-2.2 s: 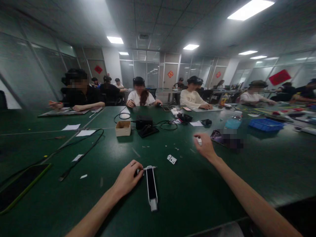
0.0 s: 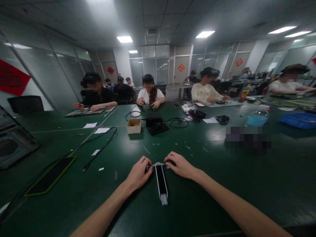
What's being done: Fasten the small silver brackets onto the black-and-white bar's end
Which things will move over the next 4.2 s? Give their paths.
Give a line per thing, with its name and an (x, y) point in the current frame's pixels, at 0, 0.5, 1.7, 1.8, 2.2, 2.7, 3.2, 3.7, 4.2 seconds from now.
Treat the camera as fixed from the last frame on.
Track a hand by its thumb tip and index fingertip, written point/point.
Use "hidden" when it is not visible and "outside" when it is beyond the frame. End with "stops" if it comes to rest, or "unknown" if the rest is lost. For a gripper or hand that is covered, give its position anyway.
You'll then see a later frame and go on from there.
right hand: (167, 163)/(164, 163) (166, 166)/(162, 164) (187, 146)/(187, 147) (187, 146)/(187, 147) (177, 150)/(175, 151) (168, 164)/(166, 165) stops

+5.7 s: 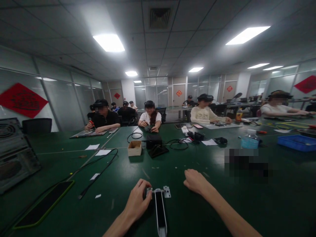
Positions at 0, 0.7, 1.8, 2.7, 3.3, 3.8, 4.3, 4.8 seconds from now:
black-and-white bar: (160, 212) (161, 218) (162, 215) stops
left hand: (150, 189)/(152, 190) (156, 194)/(157, 196) (150, 194)/(151, 197) (151, 195)/(151, 195) stops
right hand: (187, 180)/(187, 181) (159, 193)/(157, 194) (167, 193)/(167, 193) stops

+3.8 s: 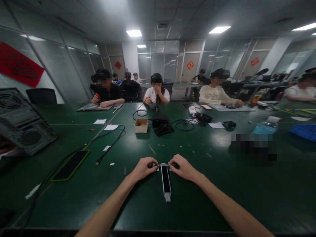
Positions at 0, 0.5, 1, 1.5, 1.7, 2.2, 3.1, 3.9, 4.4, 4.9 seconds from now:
right hand: (171, 166)/(171, 167) (171, 166)/(170, 166) (171, 166)/(170, 166) (171, 166)/(170, 167) (171, 166)/(171, 167) (171, 166)/(170, 166) (171, 166)/(170, 166) (170, 166)/(170, 166) (177, 154)/(175, 153) (179, 150)/(177, 151)

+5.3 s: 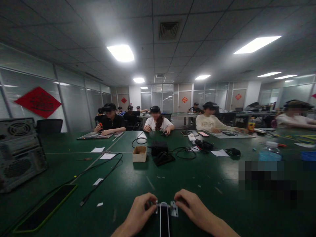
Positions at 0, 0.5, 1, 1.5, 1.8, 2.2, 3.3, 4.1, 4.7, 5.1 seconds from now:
black-and-white bar: (164, 223) (165, 226) (167, 233) (167, 234) (167, 234) (167, 233) (168, 230) (168, 232) (168, 235) (168, 235)
left hand: (155, 207)/(158, 204) (155, 208)/(157, 205) (156, 208)/(158, 205) (156, 207)/(159, 204) (157, 207)/(159, 205) (157, 207)/(158, 205) (158, 205)/(159, 203) (157, 206)/(159, 204) (153, 201)/(155, 197) (164, 211)/(166, 208)
right hand: (178, 203)/(175, 203) (174, 208)/(171, 209) (174, 207)/(172, 206) (173, 208)/(172, 206) (173, 206)/(171, 206) (173, 210)/(172, 207) (175, 208)/(173, 204) (205, 186)/(204, 181) (190, 189)/(190, 190) (166, 207)/(165, 211)

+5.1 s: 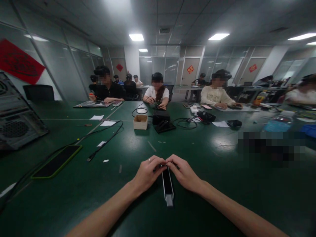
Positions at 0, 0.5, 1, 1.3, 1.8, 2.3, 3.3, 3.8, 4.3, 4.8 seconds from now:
black-and-white bar: (167, 185) (166, 182) (167, 182) (167, 181) (167, 182) (167, 182) (167, 182) (167, 182) (167, 184) (206, 148)
small silver bracket: (155, 164) (155, 164) (156, 166) (156, 165) (156, 165) (155, 166) (155, 166) (154, 165) (153, 166) (196, 145)
left hand: (165, 166)/(166, 165) (158, 164)/(158, 164) (155, 167)/(155, 166) (156, 166)/(156, 165) (155, 166)/(157, 165) (155, 166)/(157, 164) (153, 164)/(158, 159) (148, 159)/(153, 155) (144, 157)/(148, 153) (147, 160)/(151, 157)
right hand: (167, 164)/(165, 167) (172, 160)/(169, 161) (174, 165)/(172, 164) (173, 164)/(171, 164) (173, 165)/(171, 164) (173, 165)/(171, 164) (173, 163)/(171, 162) (174, 160)/(172, 157) (159, 173)/(162, 168) (204, 147)/(206, 147)

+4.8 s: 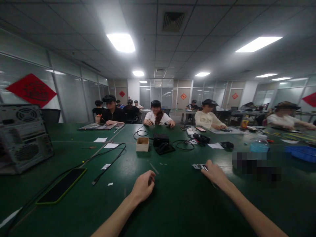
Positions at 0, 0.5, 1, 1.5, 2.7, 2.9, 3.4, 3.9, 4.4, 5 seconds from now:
black-and-white bar: (206, 170) (207, 165) (208, 163) (209, 164) (210, 165) (217, 169) stops
small silver bracket: (197, 167) (203, 162) (204, 161) stops
right hand: (204, 168)/(206, 168) (207, 163)/(203, 162) (209, 161)/(205, 160) (209, 162)/(204, 160) (211, 162)/(208, 154) (211, 162)/(217, 157) (212, 163)/(219, 159) (211, 162)/(218, 160) (212, 162)/(219, 160) (212, 162)/(219, 162)

